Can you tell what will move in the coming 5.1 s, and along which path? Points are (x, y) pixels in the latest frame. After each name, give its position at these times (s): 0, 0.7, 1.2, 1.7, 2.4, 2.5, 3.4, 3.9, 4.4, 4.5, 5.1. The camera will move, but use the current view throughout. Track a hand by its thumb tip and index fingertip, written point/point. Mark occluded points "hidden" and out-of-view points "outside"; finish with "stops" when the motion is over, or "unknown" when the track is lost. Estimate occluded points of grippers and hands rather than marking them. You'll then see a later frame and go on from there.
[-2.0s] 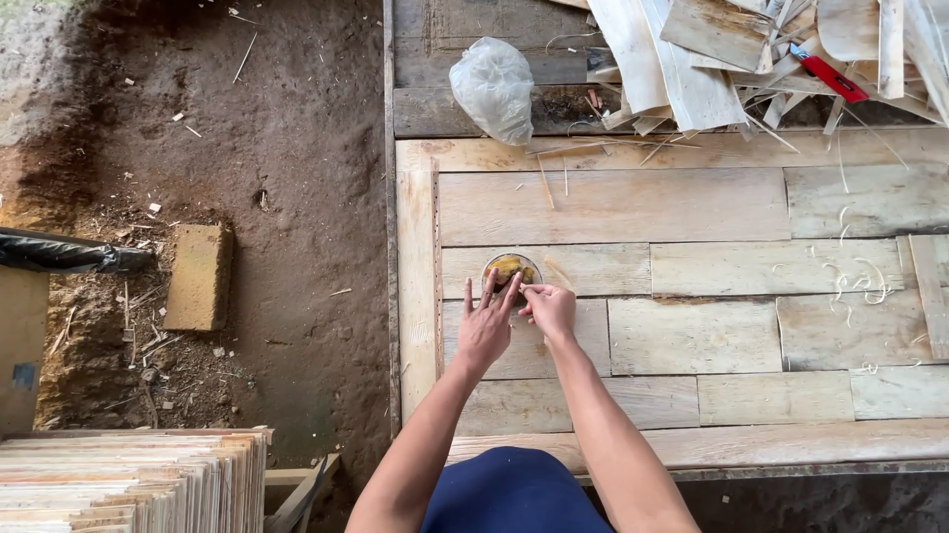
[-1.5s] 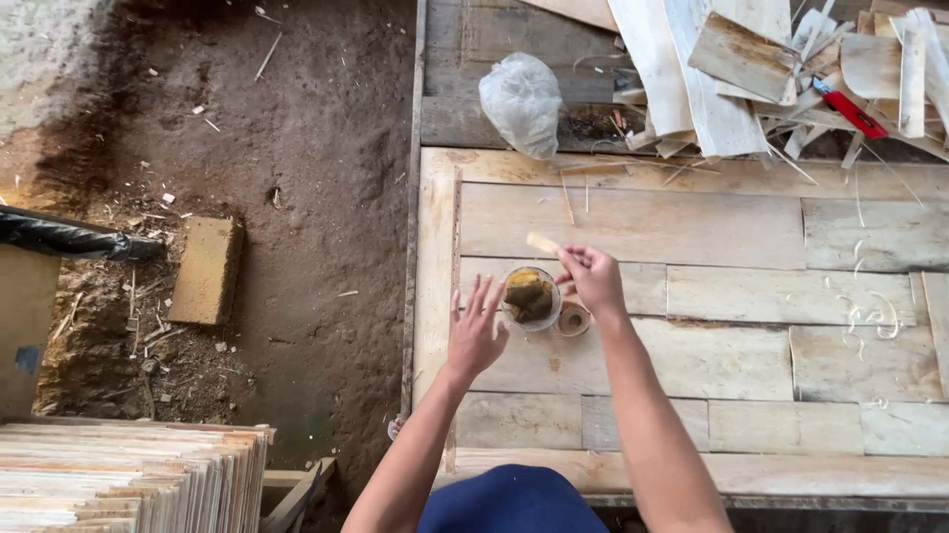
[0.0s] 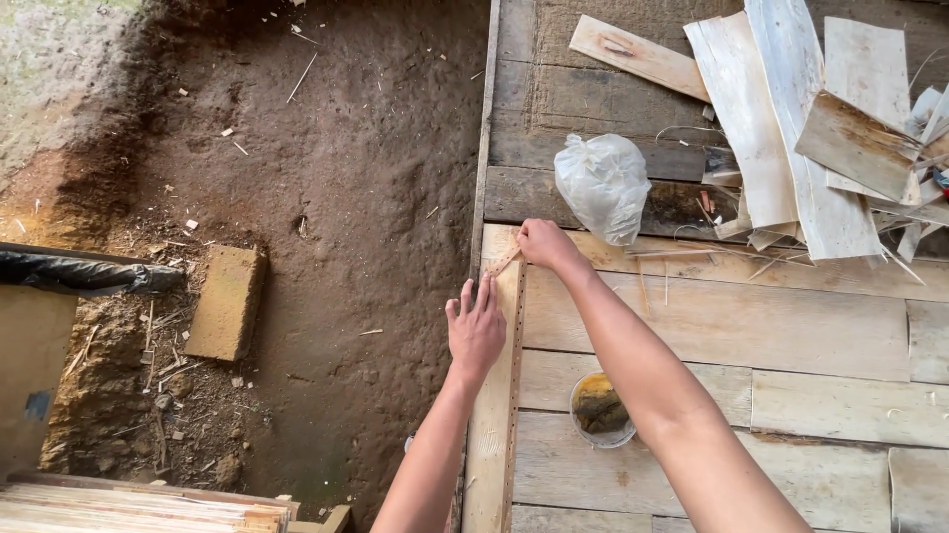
clear plastic cup with yellow sponge: (602, 410) (602, 410) (602, 410) (602, 410) (602, 410) (602, 410) (600, 438) (587, 504) outside stops
roll of brown paper tape: (650, 437) (650, 437) (650, 437) (650, 437) (650, 437) (650, 437) (643, 436) (643, 433) (675, 488) stops
left hand: (496, 315)/(492, 281) (499, 317)/(494, 283) (501, 309)/(496, 273) (527, 300)/(517, 267) (550, 329)/(547, 299) (566, 364)/(567, 335) (568, 440)/(559, 424) (550, 494)/(538, 474) (608, 487)/(576, 444) (601, 484)/(578, 444) (590, 490)/(584, 454)
right hand: (519, 236)/(522, 244) (515, 271)/(494, 258) (528, 282)/(505, 258) (532, 279)/(522, 255) (682, 458)/(678, 486) (682, 462)/(668, 469) (658, 419)/(658, 411) (658, 417)/(661, 411) (616, 495)/(614, 486) (611, 498)/(610, 488) (600, 495)/(595, 490)

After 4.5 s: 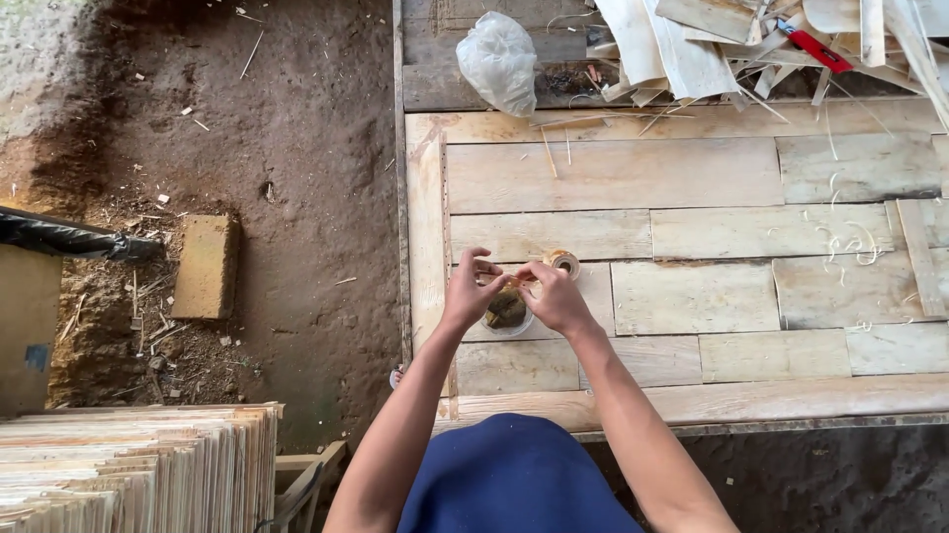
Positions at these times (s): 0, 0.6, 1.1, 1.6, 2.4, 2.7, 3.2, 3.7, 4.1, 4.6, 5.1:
short strip of paper tape: hidden hidden hidden (477, 278) (471, 290) (472, 289) (486, 290) (499, 295) (505, 297) (508, 300) (521, 264)
left hand: (508, 280)/(488, 255) (502, 291)/(494, 262) (506, 290)/(495, 259) (479, 278)/(455, 247) (485, 295)/(467, 266) (489, 294)/(470, 267) (488, 291)/(475, 263) (492, 293)/(478, 267) (497, 315)/(506, 286) (502, 325)/(507, 277) (496, 315)/(498, 274)
right hand: (517, 289)/(513, 278) (509, 291)/(504, 285) (513, 289)/(512, 291) (536, 263)/(541, 257) (596, 189)/(599, 180) (609, 185)/(603, 176) (587, 191)/(587, 192) (510, 298)/(508, 294) (500, 296)/(515, 289) (503, 302)/(520, 293) (531, 277)/(547, 273)

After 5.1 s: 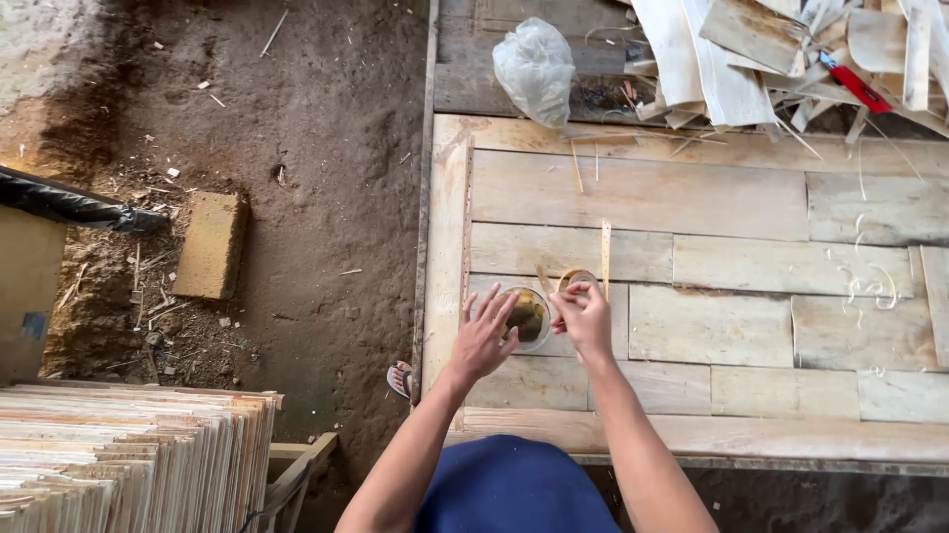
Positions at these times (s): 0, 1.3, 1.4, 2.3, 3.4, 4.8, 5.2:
clear plastic cup with yellow sponge: (525, 315) (525, 315) (525, 315) (525, 315) (525, 315) (518, 371) (543, 377)
roll of brown paper tape: (580, 281) (580, 281) (580, 281) (580, 281) (580, 281) outside (757, 342)
short strip of paper tape: (544, 281) (453, 141) (455, 142) (464, 140) stops
left hand: (514, 331)/(520, 290) (434, 166)/(441, 137) (433, 169)/(444, 136) (435, 169)/(451, 138) (443, 182)/(457, 148) (487, 366)/(487, 350) (509, 378)/(507, 363)
right hand: (555, 296)/(570, 294) (458, 140)/(463, 134) (457, 142)/(462, 135) (465, 150)/(470, 153) (621, 287)/(629, 280) outside (744, 348)/(772, 330)

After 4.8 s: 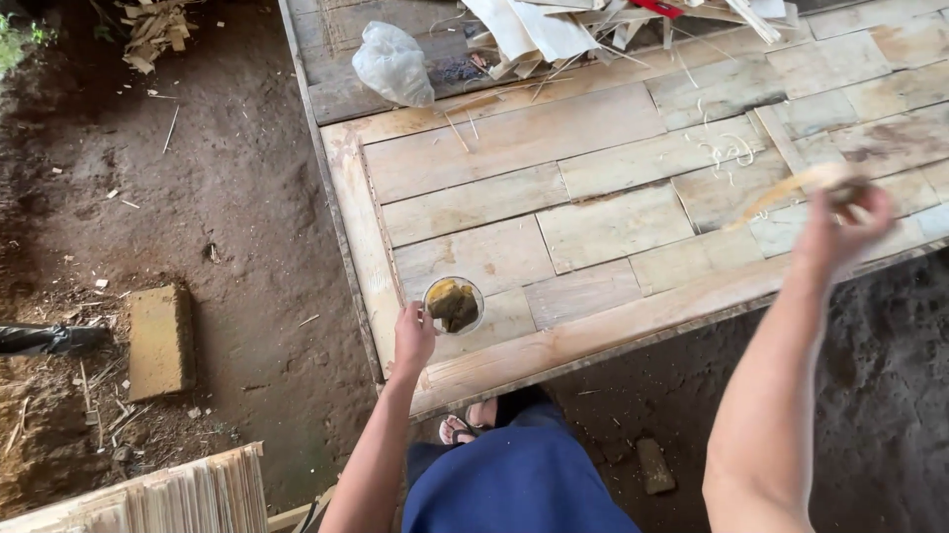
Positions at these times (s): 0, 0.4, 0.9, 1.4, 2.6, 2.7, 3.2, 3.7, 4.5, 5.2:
clear plastic cup with yellow sponge: (452, 305) (479, 305) (499, 280) (506, 265) stops
roll of brown paper tape: (839, 185) (617, 192) (633, 233) (644, 250) (651, 246) stops
left hand: (425, 313)/(423, 303) (451, 320)/(447, 310) (471, 297)/(466, 292) (548, 264)/(541, 251) (599, 263)/(590, 235) (599, 257)/(590, 232) (588, 259)/(586, 224) (588, 264)/(592, 232) (587, 257)/(595, 221) (564, 252)/(563, 214)
right hand: (817, 196)/(859, 182) (613, 202)/(631, 183) (619, 246)/(636, 227) (643, 268)/(640, 241) (594, 250)/(588, 244) (594, 250)/(588, 241) (596, 255)/(590, 246) (600, 260)/(594, 249) (600, 253)/(604, 249) (610, 249)/(612, 232)

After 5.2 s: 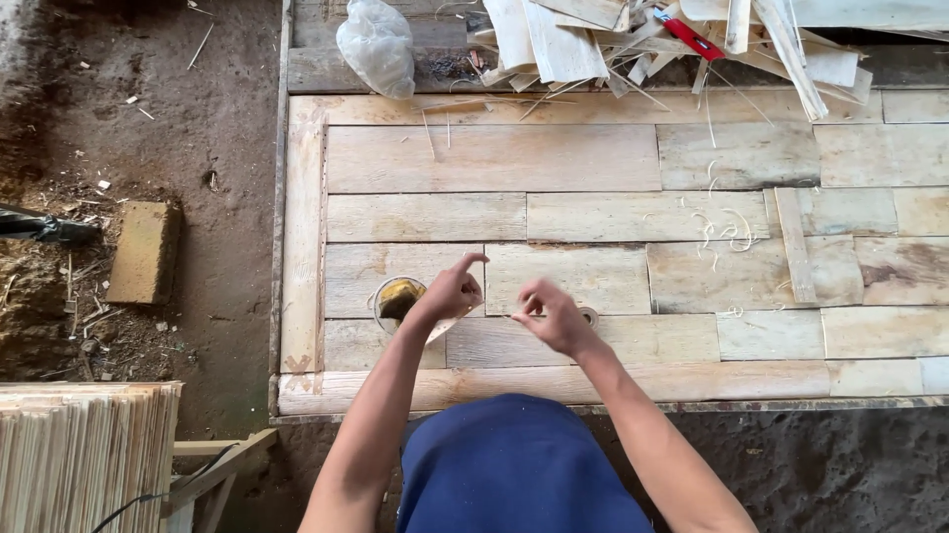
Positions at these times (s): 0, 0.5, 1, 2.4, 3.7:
long strip of paper tape: (446, 324) (443, 328) (483, 316) (492, 320) (425, 294)
left hand: (478, 303)/(490, 262) (468, 289)/(474, 252) (470, 295)/(462, 238) (482, 303)/(468, 232) (402, 322)/(410, 285)
right hand: (516, 318)/(520, 302) (593, 249)/(600, 234) (620, 227)/(634, 213) (642, 219)/(648, 210) (456, 278)/(458, 279)

